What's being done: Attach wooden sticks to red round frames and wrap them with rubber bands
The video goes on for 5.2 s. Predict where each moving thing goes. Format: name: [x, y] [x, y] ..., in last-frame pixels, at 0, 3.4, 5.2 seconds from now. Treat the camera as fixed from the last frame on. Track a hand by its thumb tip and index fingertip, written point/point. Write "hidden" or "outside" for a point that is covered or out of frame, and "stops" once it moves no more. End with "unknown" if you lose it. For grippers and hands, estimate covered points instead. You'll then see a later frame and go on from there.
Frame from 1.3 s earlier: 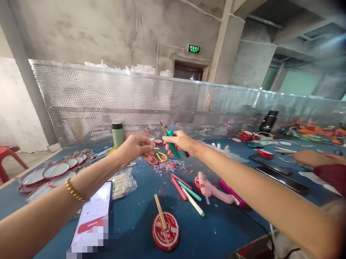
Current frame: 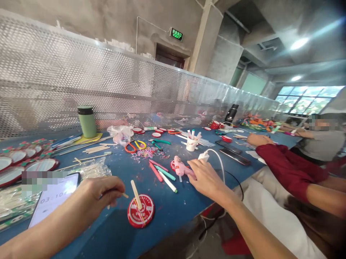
pink hot glue gun: [185, 170] [156, 166] hidden
right hand: [190, 172]/[188, 168] [152, 176]/[159, 182] unknown

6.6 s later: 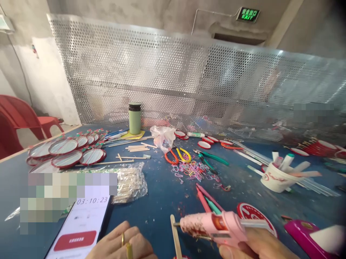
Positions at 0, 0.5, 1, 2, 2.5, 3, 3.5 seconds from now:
pink hot glue gun: hidden hidden [235, 211] [257, 225] [258, 228] [253, 224] [260, 222]
short thin wooden stick: hidden hidden [166, 224] [176, 225] stops

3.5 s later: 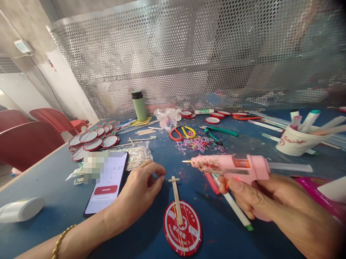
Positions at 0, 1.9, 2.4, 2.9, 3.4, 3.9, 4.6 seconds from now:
pink hot glue gun: [243, 169] hidden hidden hidden [343, 233] [270, 193] [268, 195]
left hand: [160, 177]/[165, 178] [167, 177]/[170, 179] [165, 176]/[169, 175] [158, 172]/[164, 172] [157, 184]/[162, 182] [166, 184]/[169, 183] [169, 180]/[170, 182]

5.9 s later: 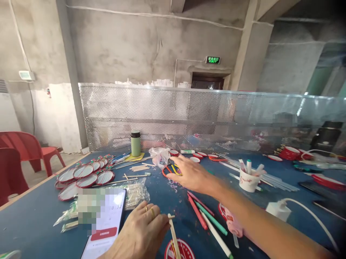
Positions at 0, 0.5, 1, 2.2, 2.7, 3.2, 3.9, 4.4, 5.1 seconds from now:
short thin wooden stick: [171, 217] [169, 216] [167, 215] [167, 217] [167, 214] [166, 214] [162, 217] [164, 216] [158, 171]
red round lid frame with stick neck: [180, 252] [180, 252] [180, 252] [180, 252] [180, 252] [180, 252] [180, 252] outside [170, 217]
small plastic bag of rubber bands: [160, 156] [157, 153] [187, 126] [209, 141] [200, 139] [176, 154] stops
right hand: [167, 176]/[168, 160] [154, 148]/[156, 146] [188, 118]/[189, 118] [208, 127]/[210, 127] [195, 129]/[197, 129] [174, 140]/[176, 140] outside/[182, 236] outside/[177, 230] [168, 237]/[179, 187]

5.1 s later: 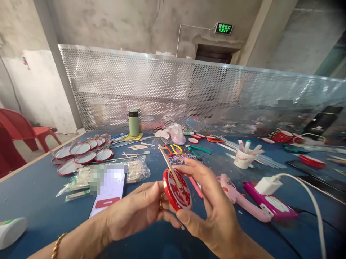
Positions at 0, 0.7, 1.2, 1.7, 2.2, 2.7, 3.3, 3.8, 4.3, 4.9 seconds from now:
short thin wooden stick: [162, 147] [172, 155] [182, 154] [181, 154] [176, 154] [172, 155] [173, 156] [182, 166] [183, 168] [184, 169]
red round lid frame with stick neck: [177, 190] [171, 192] [175, 190] [179, 196] [173, 187] [173, 186] [173, 189] [176, 201] [178, 205] [179, 206]
left hand: [163, 184]/[185, 197] [176, 196]/[177, 189] [164, 174]/[173, 191] [165, 179]/[164, 199] [166, 175]/[166, 192] [168, 176]/[168, 192] [171, 177]/[171, 193] [174, 187]/[172, 207] [177, 191]/[173, 211] [177, 191]/[172, 210]
right hand: [176, 208]/[185, 163] [170, 207]/[174, 169] [184, 202]/[177, 162] [196, 203]/[171, 168] [188, 168]/[178, 169] [183, 173]/[177, 185] [182, 174]/[177, 187] [192, 166]/[186, 169] [188, 169]/[184, 169] [188, 169]/[185, 169]

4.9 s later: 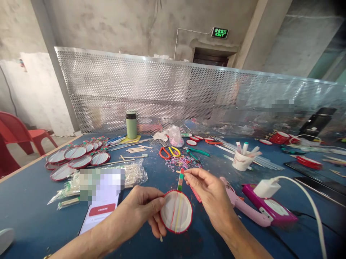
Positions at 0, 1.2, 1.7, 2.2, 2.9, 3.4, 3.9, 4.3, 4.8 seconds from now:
short thin wooden stick: [181, 173] [169, 162] stops
red round lid frame with stick neck: [176, 212] [169, 191] stops
left hand: [173, 196]/[169, 217] [165, 183]/[166, 201] [165, 185]/[166, 204] [164, 184]/[168, 196] [167, 184]/[166, 196] [166, 184]/[165, 197] [164, 184]/[168, 197] [163, 184]/[167, 192] [165, 185]/[161, 198]
right hand: [185, 173]/[183, 173] [180, 177]/[184, 195] [178, 180]/[181, 197] [179, 180]/[182, 198] [178, 180]/[181, 199] [178, 181]/[181, 199] [176, 181]/[180, 201] [176, 181]/[180, 201] [179, 179]/[181, 196]

